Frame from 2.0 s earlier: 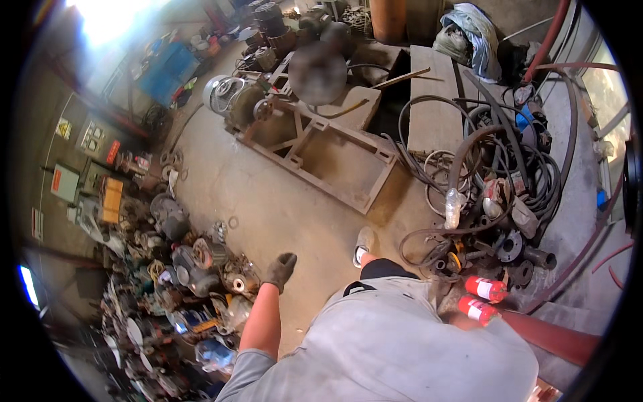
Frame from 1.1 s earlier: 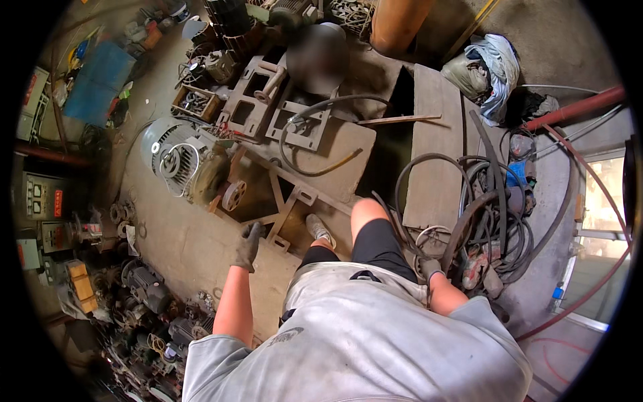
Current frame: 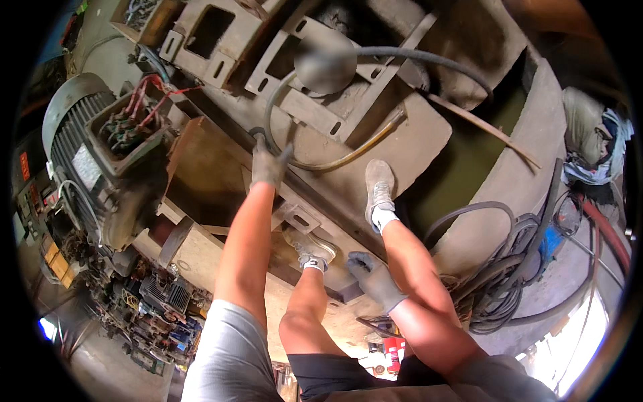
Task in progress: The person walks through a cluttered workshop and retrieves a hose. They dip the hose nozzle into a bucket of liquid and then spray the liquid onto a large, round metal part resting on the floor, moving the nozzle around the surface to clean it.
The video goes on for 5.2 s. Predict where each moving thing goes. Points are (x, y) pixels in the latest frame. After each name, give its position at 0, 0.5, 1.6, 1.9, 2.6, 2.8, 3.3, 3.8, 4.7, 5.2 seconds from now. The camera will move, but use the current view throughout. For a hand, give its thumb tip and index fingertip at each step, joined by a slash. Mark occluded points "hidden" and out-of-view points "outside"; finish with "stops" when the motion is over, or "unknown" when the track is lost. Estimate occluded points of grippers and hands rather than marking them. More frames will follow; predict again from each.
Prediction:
yellowish-brown hose with metal nozzle: (286, 159) (269, 160) outside outside outside outside outside outside outside (245, 389)
black rubber hose with taped end: (417, 55) (417, 55) (473, 94) (494, 99) (504, 99) (504, 93) (510, 101) (497, 17) hidden hidden
left hand: (291, 147)/(259, 137) (271, 122)/(275, 129) unknown
right hand: (349, 263)/(348, 255) (343, 258)/(339, 251) (578, 158)/(571, 183) (607, 204)/(597, 245) (586, 144)/(582, 174) (577, 129)/(575, 154) (555, 123)/(552, 142) unknown

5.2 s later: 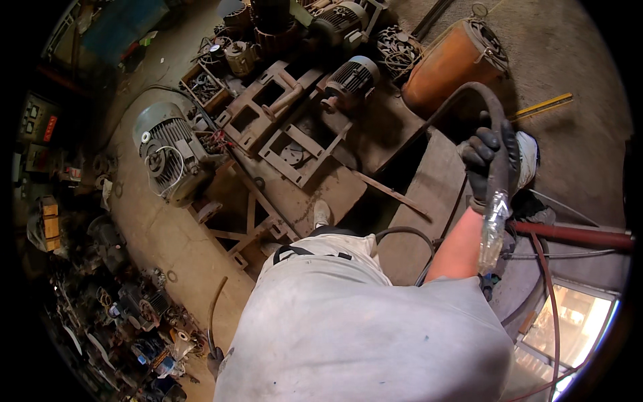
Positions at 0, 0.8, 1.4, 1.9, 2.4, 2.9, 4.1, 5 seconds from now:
yellowish-brown hose with metal nozzle: (212, 347) (209, 330) (223, 350) (232, 377) (260, 401) (278, 379) outside outside
black rubber hose with taped end: (480, 88) (512, 54) (435, 35) (354, 50) (296, 79) (239, 113) hidden hidden
left hand: (218, 349)/(218, 356) (216, 335)/(216, 342) (225, 344)/(225, 351) (232, 362)/(233, 370) (257, 382)/(263, 388) (258, 363)/(267, 367) outside outside
right hand: (506, 125)/(482, 112) (544, 136)/(518, 109) (415, 75)/(409, 72) (358, 94)/(360, 95) (338, 113)/(347, 102) (341, 205)/(344, 196) (194, 309)/(191, 302) outside

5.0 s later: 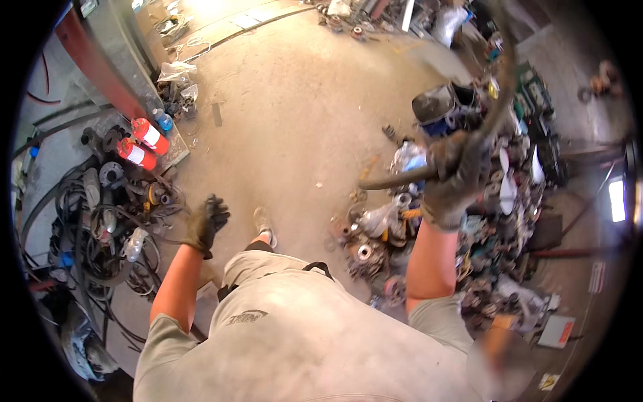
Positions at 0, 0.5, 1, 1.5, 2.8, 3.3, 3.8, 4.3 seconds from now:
yellowish-brown hose with metal nozzle: (482, 136) (368, 65) outside outside outside outside outside outside
left hand: (211, 195)/(223, 200) (243, 73)/(262, 75) (205, 29)/(209, 29) outside outside outside outside outside
right hand: (472, 142)/(461, 142) (407, 36)/(396, 30) outside outside outside outside outside outside

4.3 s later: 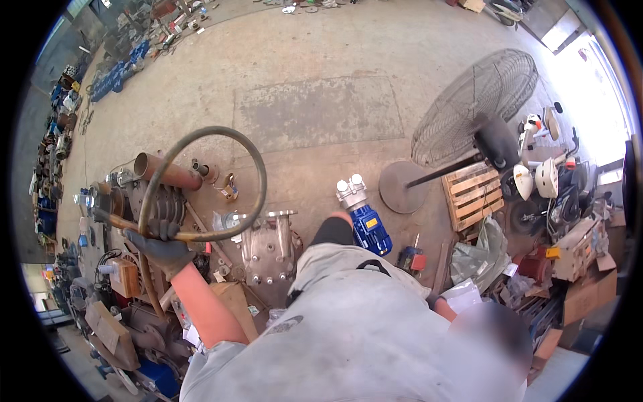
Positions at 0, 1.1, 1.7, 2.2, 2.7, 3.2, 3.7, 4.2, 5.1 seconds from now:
yellowish-brown hose with metal nozzle: (239, 137) outside outside outside outside outside outside outside outside
left hand: (127, 231)/(149, 228) outside outside outside outside outside outside outside outside
right hand: (413, 299)/(410, 292) (357, 37)/(359, 41) outside outside outside outside outside outside outside

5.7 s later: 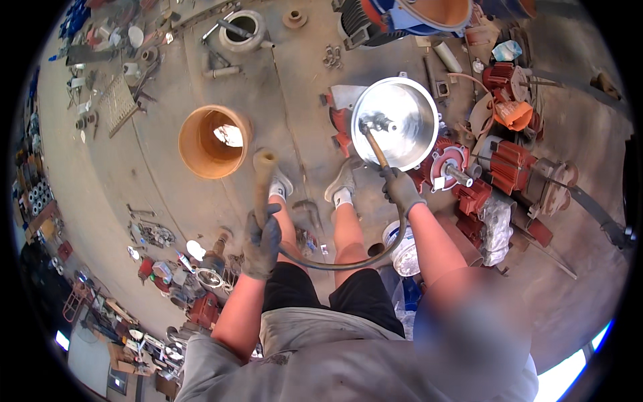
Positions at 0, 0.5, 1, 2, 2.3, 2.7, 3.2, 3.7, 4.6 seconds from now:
yellowish-brown hose with metal nozzle: (337, 267) (340, 269) (322, 265) (314, 259) (323, 253) (313, 244) (304, 243) stops
left hand: (268, 219)/(273, 207) (268, 264)/(266, 245) (248, 276)/(239, 255) (226, 261)/(220, 240) (228, 184)/(236, 186) (225, 151)/(234, 160) stops
right hand: (385, 168)/(381, 177) (385, 164)/(386, 176) (388, 163)/(389, 175) (397, 163)/(396, 175) (398, 164)/(398, 175) (398, 167)/(395, 179) (394, 166)/(392, 178) stops

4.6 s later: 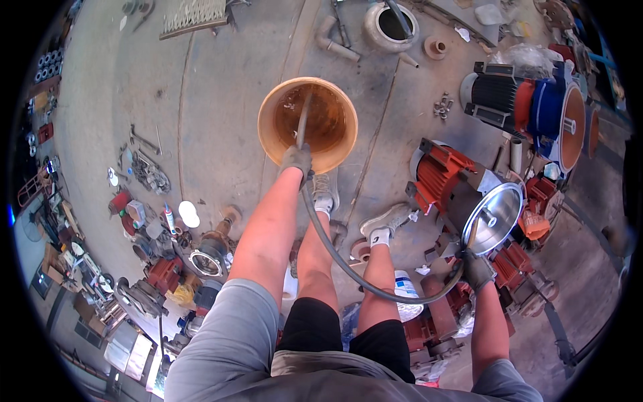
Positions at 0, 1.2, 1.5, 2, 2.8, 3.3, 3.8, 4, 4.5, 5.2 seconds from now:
yellowish-brown hose with metal nozzle: (364, 283) (353, 292) (351, 298) (360, 296) (390, 284) (395, 288) (402, 299) (404, 297) (404, 291) (379, 276)
left hand: (308, 143)/(308, 154) (297, 156)/(298, 166) (298, 158)/(297, 167) (303, 172)/(280, 162) (498, 383)/(506, 366) (490, 361)/(497, 341) (469, 227)/(447, 224) (462, 219)/(441, 213) (462, 211)/(446, 216) (451, 213)/(433, 223)
right hand: (467, 248)/(457, 255) (466, 247)/(454, 255) (467, 246)/(455, 255) (465, 243)/(452, 252) (455, 239)/(443, 243) (454, 246)/(443, 245) (448, 246)/(433, 247) (450, 247)/(436, 248) (517, 226)/(515, 226) (510, 206)/(499, 207)

